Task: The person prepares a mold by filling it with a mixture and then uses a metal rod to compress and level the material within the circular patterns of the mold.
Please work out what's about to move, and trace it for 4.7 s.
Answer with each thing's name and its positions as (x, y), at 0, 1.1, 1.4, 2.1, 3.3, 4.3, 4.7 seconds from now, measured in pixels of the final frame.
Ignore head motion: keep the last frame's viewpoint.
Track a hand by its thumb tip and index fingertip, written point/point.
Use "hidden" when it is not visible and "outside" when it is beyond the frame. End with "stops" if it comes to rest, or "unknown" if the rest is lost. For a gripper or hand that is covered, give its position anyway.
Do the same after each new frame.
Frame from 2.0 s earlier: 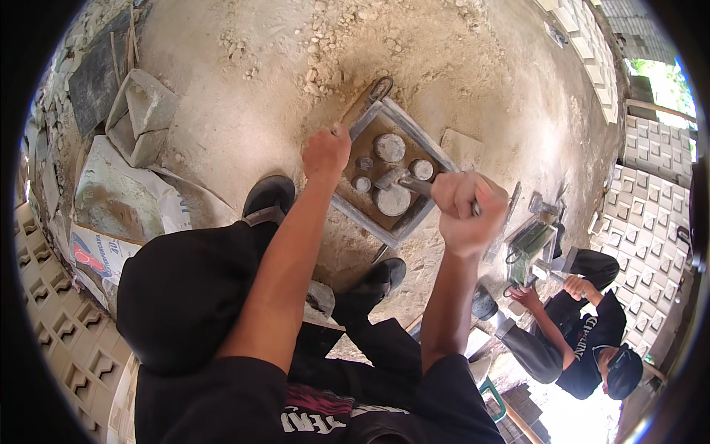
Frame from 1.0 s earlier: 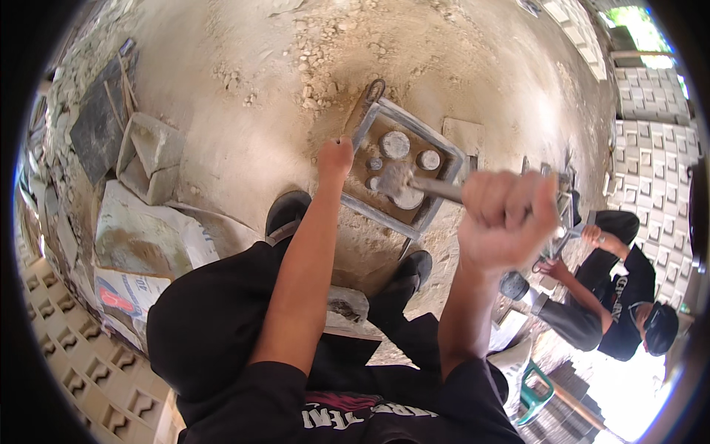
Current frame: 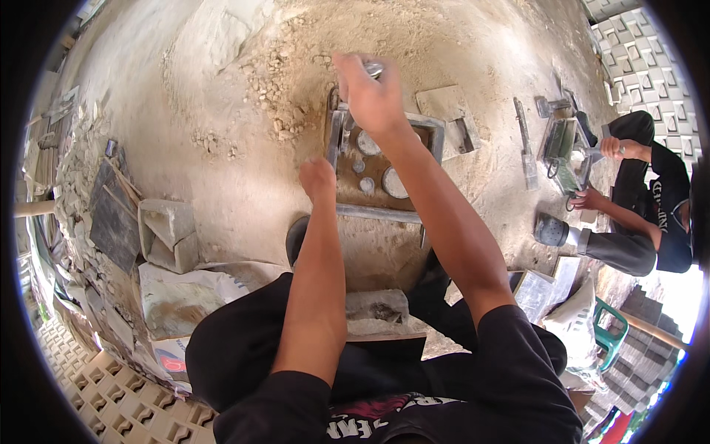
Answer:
metal tamping rod with hammer-like head: (357, 94) (363, 120) (360, 154) (368, 193) (373, 203) (363, 195) (362, 175)
left hand: (313, 158)/(318, 166) (318, 160)/(319, 168) (301, 120)/(303, 132) outside/(334, 9) (319, 4)/(294, 50) (318, 17)/(302, 52) (316, 10)/(301, 45)
right hand: (340, 61)/(345, 90) (340, 84)/(350, 121) (343, 118)/(352, 147) (354, 153)/(365, 187) (384, 169)/(382, 195) (368, 147)/(367, 186) (371, 119)/(370, 161)

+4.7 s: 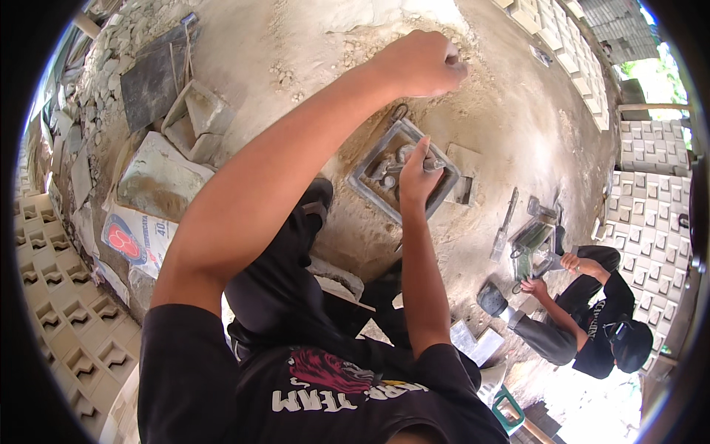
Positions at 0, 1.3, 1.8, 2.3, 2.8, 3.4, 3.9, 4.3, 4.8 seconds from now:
metal tamping rod with hammer-like head: (407, 169) (426, 140) (421, 158) (413, 164) (408, 174) (412, 183) (414, 170) (421, 174) (431, 176)
right hand: (434, 140)/(417, 163) (444, 114)/(430, 130) (451, 132)/(431, 146) (450, 143)/(428, 160) (432, 149)/(416, 170) (445, 162)/(424, 175) (452, 144)/(434, 155) (460, 148)/(439, 169) (476, 160)/(450, 175)

